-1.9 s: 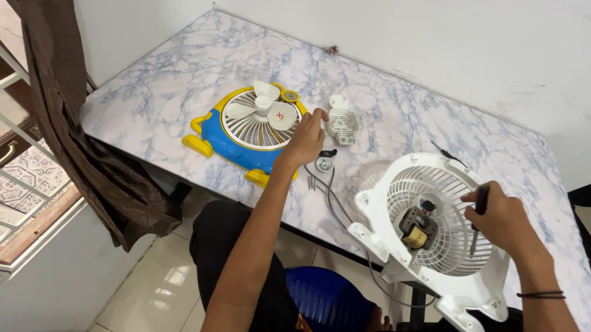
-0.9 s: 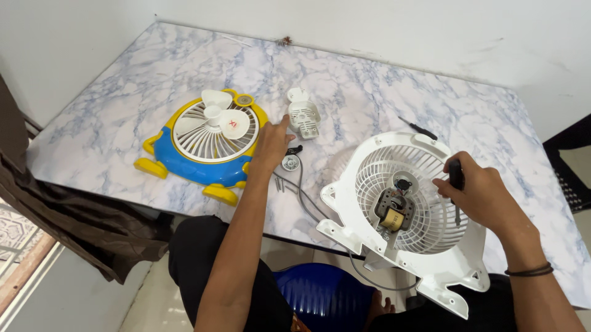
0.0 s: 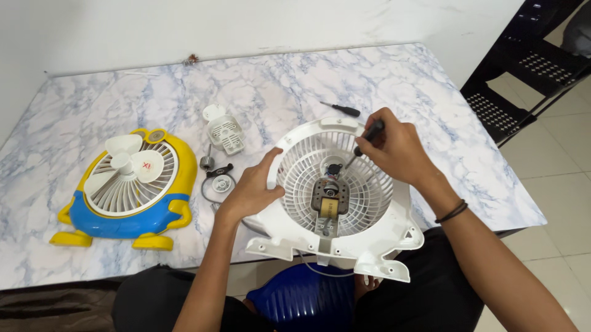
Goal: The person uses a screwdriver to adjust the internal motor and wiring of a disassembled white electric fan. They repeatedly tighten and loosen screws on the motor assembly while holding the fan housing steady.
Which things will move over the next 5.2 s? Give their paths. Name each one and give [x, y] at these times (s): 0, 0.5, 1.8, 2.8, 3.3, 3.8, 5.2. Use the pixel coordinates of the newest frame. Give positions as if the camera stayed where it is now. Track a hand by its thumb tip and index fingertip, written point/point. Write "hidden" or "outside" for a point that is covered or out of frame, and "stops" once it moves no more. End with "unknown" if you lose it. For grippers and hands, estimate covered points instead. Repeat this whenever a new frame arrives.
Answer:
white fan housing with motor: [332, 196] [324, 207] [322, 206] [322, 212] [336, 213] [352, 211] [348, 198]
large black-handled screwdriver: [362, 145] [349, 152] [346, 157] [349, 160] [358, 163] [372, 163] [364, 156]
left hand: [283, 188]/[281, 145] [271, 194]/[281, 147] [277, 185]/[275, 144] [280, 183]/[276, 143] [229, 195]/[224, 190] [226, 250]/[229, 238] [212, 210]/[214, 181]
right hand: [357, 140]/[370, 127] [344, 151]/[352, 140] [343, 155]/[348, 142] [343, 150]/[366, 154] [358, 155]/[377, 155] [370, 154]/[392, 159] [366, 147]/[385, 145]

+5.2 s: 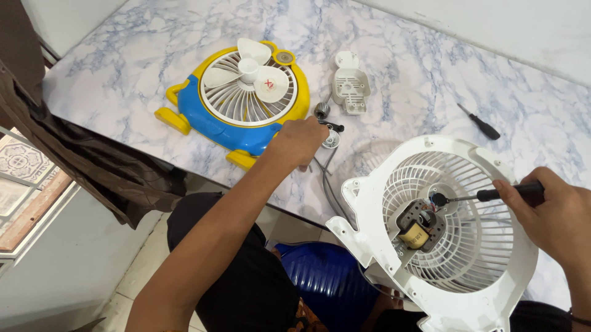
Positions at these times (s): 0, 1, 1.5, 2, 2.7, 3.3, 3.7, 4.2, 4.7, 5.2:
left hand: [301, 165]/[316, 139] [315, 135]/[319, 134] [310, 141]/[316, 131] [335, 113]/[335, 108] [333, 114]/[340, 113] [292, 160]/[298, 154] [301, 143]/[303, 139] [326, 122]/[328, 123] [319, 169]/[322, 163] [316, 143]/[318, 143]
right hand: [501, 187]/[524, 196] [497, 189]/[524, 199] [498, 191]/[524, 198] stops

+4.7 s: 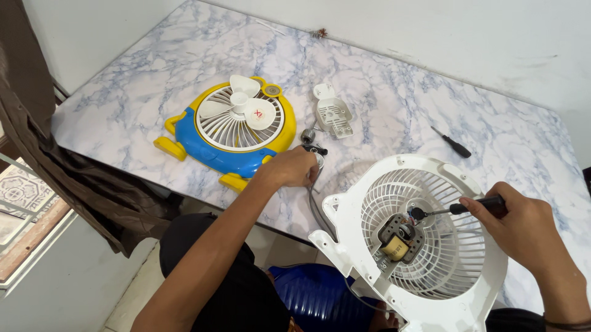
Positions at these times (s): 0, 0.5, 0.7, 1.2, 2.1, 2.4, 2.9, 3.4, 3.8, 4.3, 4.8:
white fan housing with motor: [416, 242] [417, 242] [417, 240] [422, 266] [434, 244] [435, 240] [433, 235] [432, 241] [425, 237] [412, 241] [415, 243]
large black-handled screwdriver: [459, 208] [460, 207] [458, 204] [461, 230] [457, 208] [455, 199] [454, 196] [447, 197] [442, 195] [441, 202] hidden
left hand: [306, 186]/[309, 180] [303, 162]/[305, 162] [308, 137]/[308, 136] [319, 140]/[314, 136] [374, 213]/[373, 183] [383, 218]/[394, 182] [379, 213]/[390, 183] [377, 216]/[389, 182] [372, 211]/[384, 174] [373, 199]/[387, 164] [377, 199]/[388, 161]
right hand: [467, 205]/[490, 209] [467, 201]/[490, 208] [465, 196]/[486, 201] [460, 235]/[477, 244] [460, 199]/[482, 213] [462, 195]/[487, 205] [475, 198]/[468, 192] [447, 180]/[472, 196] [444, 192]/[438, 193] [444, 186]/[453, 190] [465, 209]/[457, 185]

